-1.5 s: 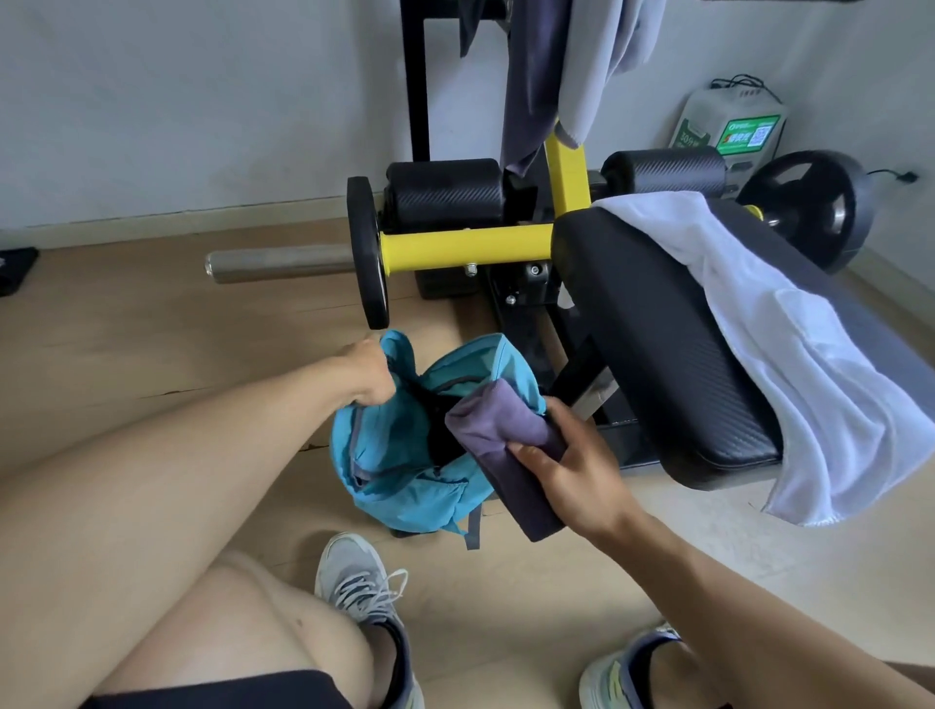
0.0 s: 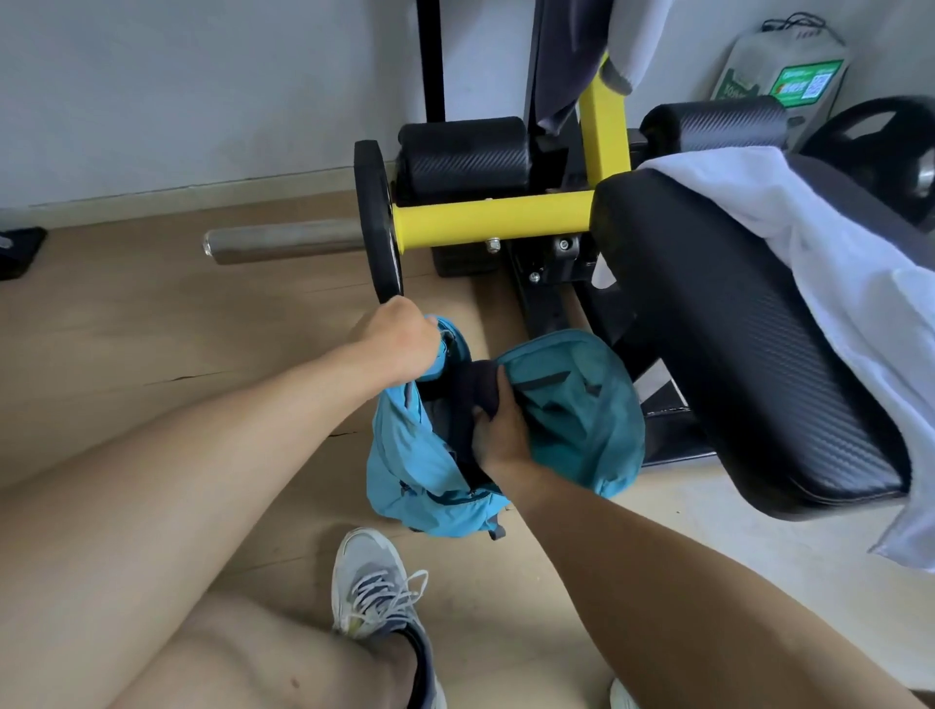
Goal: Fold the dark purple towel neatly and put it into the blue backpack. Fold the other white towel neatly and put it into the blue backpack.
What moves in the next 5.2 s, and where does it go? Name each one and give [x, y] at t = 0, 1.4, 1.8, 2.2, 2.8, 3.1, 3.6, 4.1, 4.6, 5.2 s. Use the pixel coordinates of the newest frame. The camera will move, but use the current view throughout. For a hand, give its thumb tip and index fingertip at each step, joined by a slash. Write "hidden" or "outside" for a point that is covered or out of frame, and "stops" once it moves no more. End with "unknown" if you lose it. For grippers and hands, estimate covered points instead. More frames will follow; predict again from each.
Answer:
blue backpack: [467, 446] [483, 431] [508, 481] [528, 471] [743, 607] hidden [391, 634] [404, 511] [453, 529] [662, 602]
left hand: [421, 312]/[400, 350] [448, 234]/[440, 270] [550, 406]/[558, 405] [519, 349]/[547, 357] [502, 222]/[508, 240] [505, 257]/[527, 288] [346, 219]/[320, 249] [397, 322]/[395, 359] [481, 376]/[464, 385] [635, 271]/[639, 266]
right hand: [477, 410]/[504, 369] [620, 328]/[597, 297] [585, 400]/[575, 403] [564, 365]/[546, 368] [582, 238]/[623, 269] [575, 272]/[627, 301] [431, 309]/[414, 328] [476, 415]/[468, 423] [575, 427]/[570, 435] [780, 212]/[780, 146]

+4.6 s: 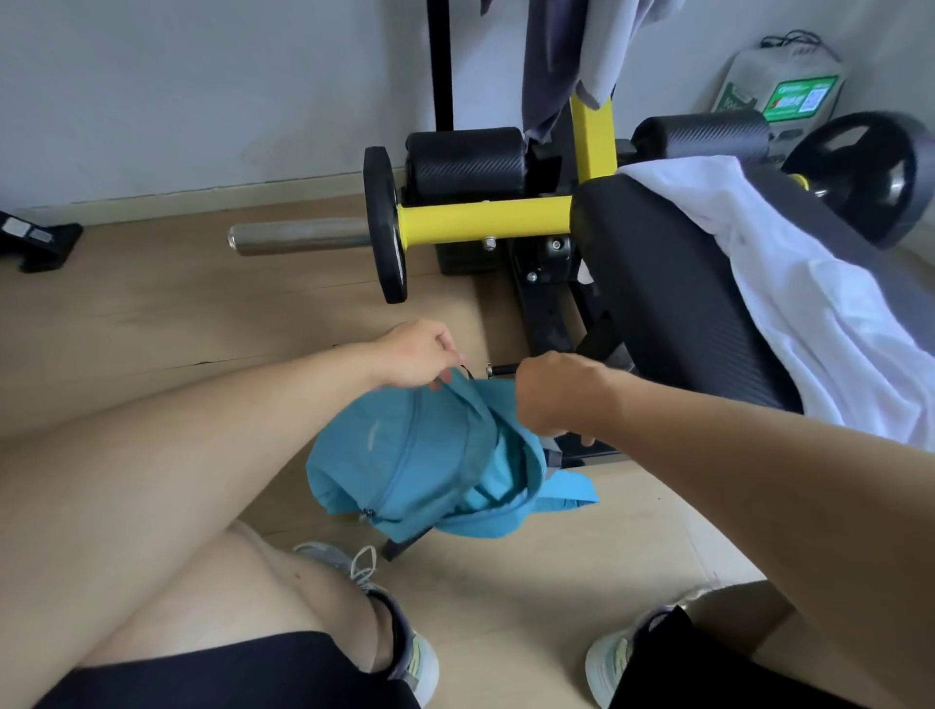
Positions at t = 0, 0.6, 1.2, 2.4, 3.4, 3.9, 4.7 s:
blue backpack: [424, 453] [511, 449] stops
white towel: [796, 292] [796, 292] [798, 326] [663, 331] [719, 400] [691, 361] [679, 337]
left hand: [467, 354]/[453, 363] [594, 259]/[597, 255] [693, 253]/[693, 243] [608, 212]/[624, 229] [628, 311]/[638, 312] [611, 257]/[550, 267] [611, 340]/[601, 317]
right hand: [544, 396]/[541, 405] [709, 209]/[712, 154] [774, 167]/[771, 172] [655, 256]/[672, 303] [674, 274]/[670, 287] [667, 299]/[712, 298] [774, 167]/[747, 177]

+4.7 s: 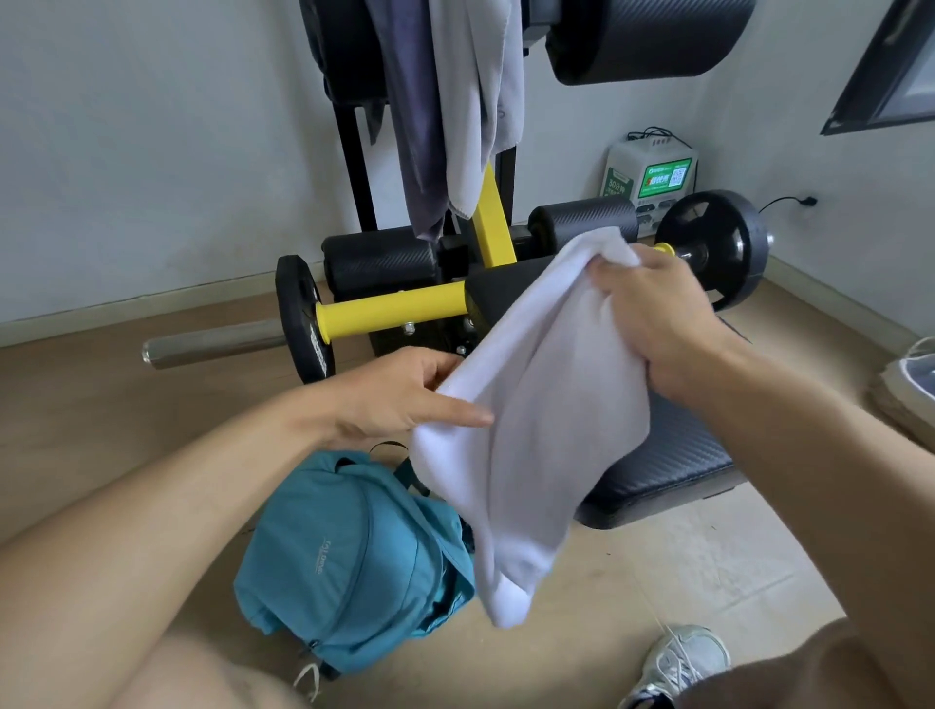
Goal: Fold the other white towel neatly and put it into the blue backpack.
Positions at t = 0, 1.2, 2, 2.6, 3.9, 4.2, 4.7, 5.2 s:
white towel: [541, 417] [488, 393] [494, 390] [498, 395] [427, 409] [425, 434] [465, 447] [466, 452]
left hand: [491, 423]/[489, 399] [476, 318]/[483, 285] [475, 306]/[510, 302] [490, 309]/[513, 307] [294, 282]/[309, 301] [391, 290]/[402, 296] [463, 319]/[473, 325] [480, 332]/[481, 329]
right hand: [595, 266]/[576, 276] [504, 356]/[492, 316] [487, 307]/[522, 311] [497, 300]/[516, 304] [514, 327]/[539, 317] [460, 397]/[448, 374] [468, 346]/[479, 348] [472, 333]/[494, 342]

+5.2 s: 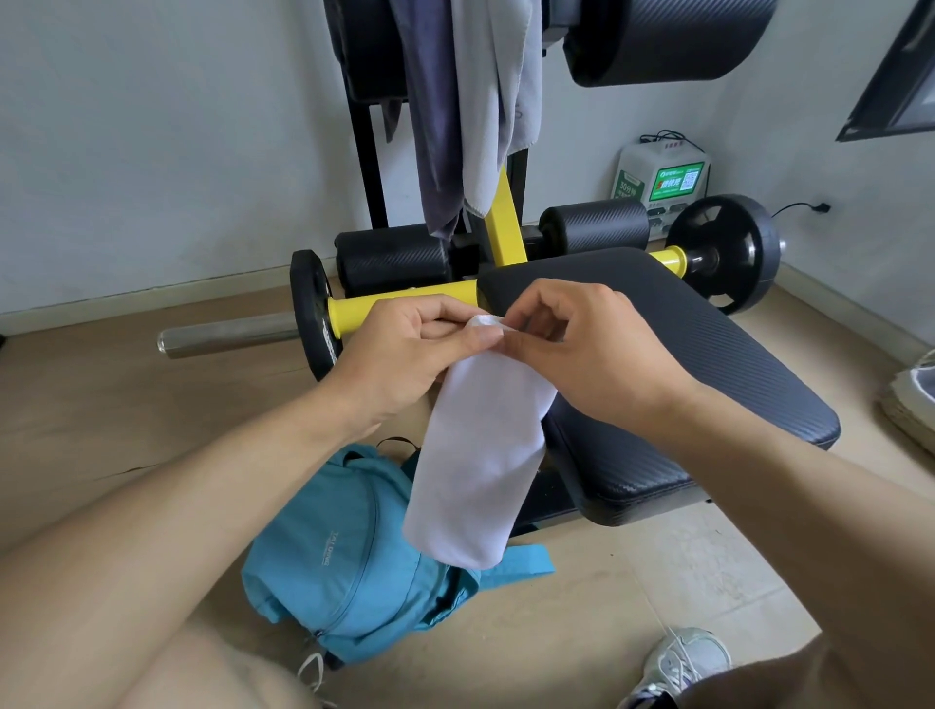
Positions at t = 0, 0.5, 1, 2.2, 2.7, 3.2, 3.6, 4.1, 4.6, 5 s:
white towel: [479, 446] [480, 425] [464, 425] [618, 408] [644, 244] [640, 339] [639, 330] [615, 328] [616, 331] [621, 338]
left hand: [495, 328]/[495, 325] [446, 312]/[444, 315] [467, 304]/[467, 319] [495, 373]/[489, 369] [474, 248]/[481, 226] [509, 376]/[521, 350] [513, 328]/[519, 319] [508, 362]/[509, 350] [525, 378]/[526, 373] [505, 340]/[519, 327]
right hand: [488, 329]/[509, 338] [507, 357]/[528, 342] [475, 369]/[519, 351] [719, 333]/[735, 348] [817, 232]/[855, 214] [743, 334]/[730, 336] [582, 370]/[579, 333] [605, 352]/[593, 348] [607, 373]/[599, 363] [726, 348]/[673, 333]

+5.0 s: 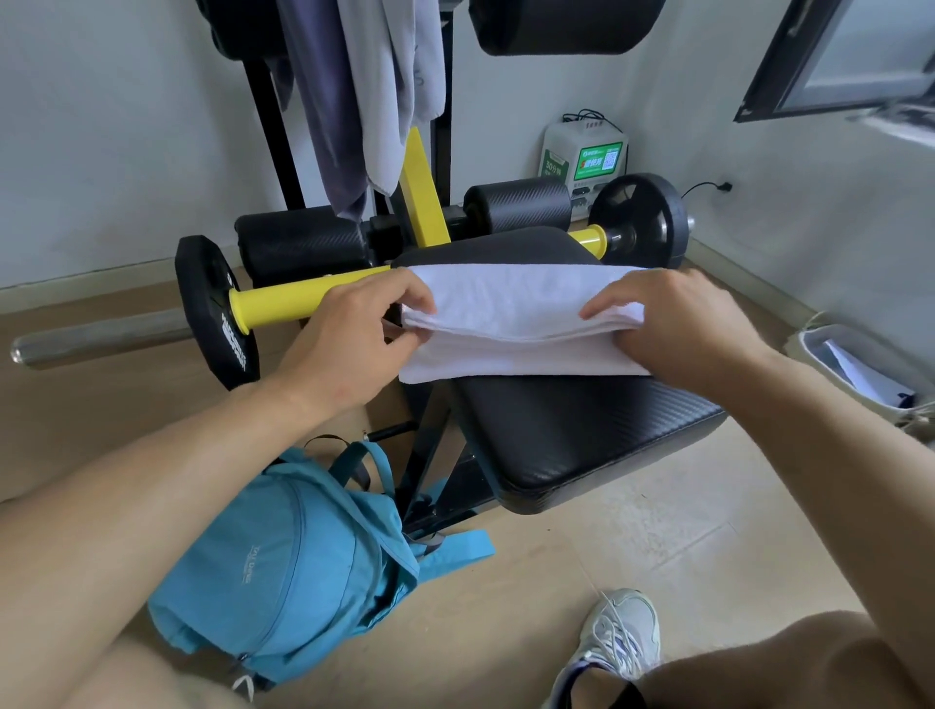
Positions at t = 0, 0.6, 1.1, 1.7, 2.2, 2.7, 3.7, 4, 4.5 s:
white towel: [533, 322] [546, 323] [550, 325] [549, 323] [541, 325] [558, 325] [551, 325] stops
left hand: [415, 329]/[428, 315] [389, 353]/[401, 349] [401, 348]/[405, 340] [443, 286]/[462, 278] [481, 303]/[482, 271] [493, 386]/[504, 314] [389, 331]/[418, 313] [398, 360]/[421, 345] [431, 337]/[434, 354]
right hand: [634, 327]/[584, 314] [729, 334]/[693, 339] [745, 330]/[709, 329] [657, 283]/[612, 270] [604, 295]/[624, 262] [670, 295]/[684, 339] [660, 312]/[699, 346] [662, 309]/[694, 358] [657, 301]/[680, 348]

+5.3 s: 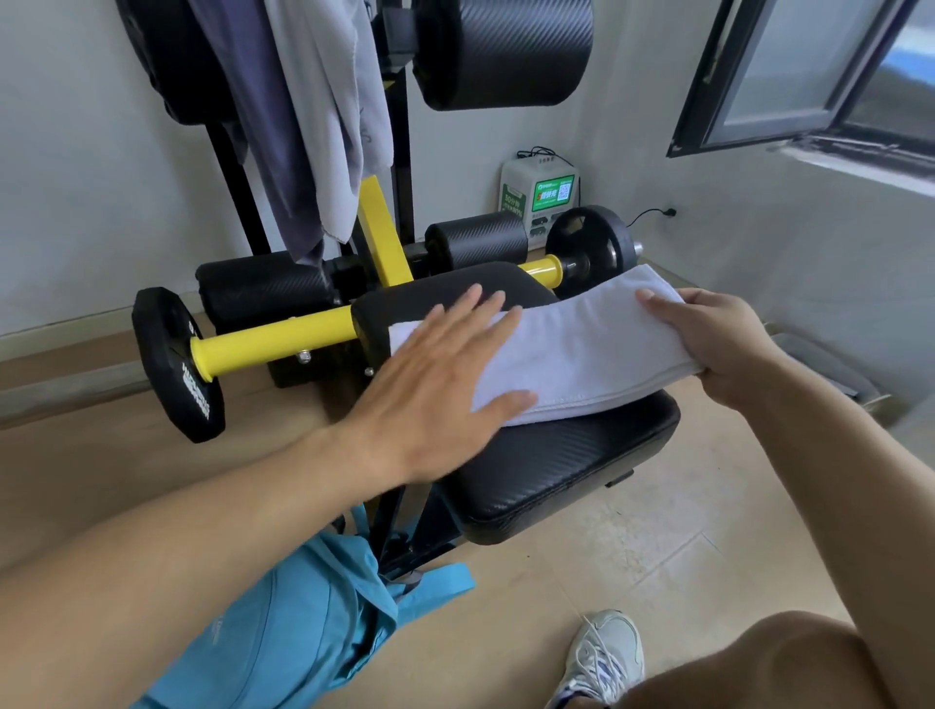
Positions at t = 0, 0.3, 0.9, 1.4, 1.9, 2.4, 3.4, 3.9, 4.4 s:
white towel: [562, 358] [562, 358] [533, 364] [450, 387] [451, 379] [458, 379] [467, 382] [458, 382] [473, 372]
left hand: [531, 386]/[519, 309] [556, 380]/[503, 387] [483, 299]/[476, 259] [404, 370]/[411, 341] [368, 345]/[392, 333] [414, 347]/[392, 317] [463, 396]/[420, 314] [468, 407]/[422, 321] [451, 392]/[417, 320]
right hand: [634, 294]/[643, 305] [643, 283]/[648, 294] [577, 269]/[575, 262] [418, 332]/[413, 305] [410, 261]/[405, 269] [429, 322]/[425, 290] [451, 346]/[441, 310] [445, 355]/[441, 310] [485, 323]/[508, 302]

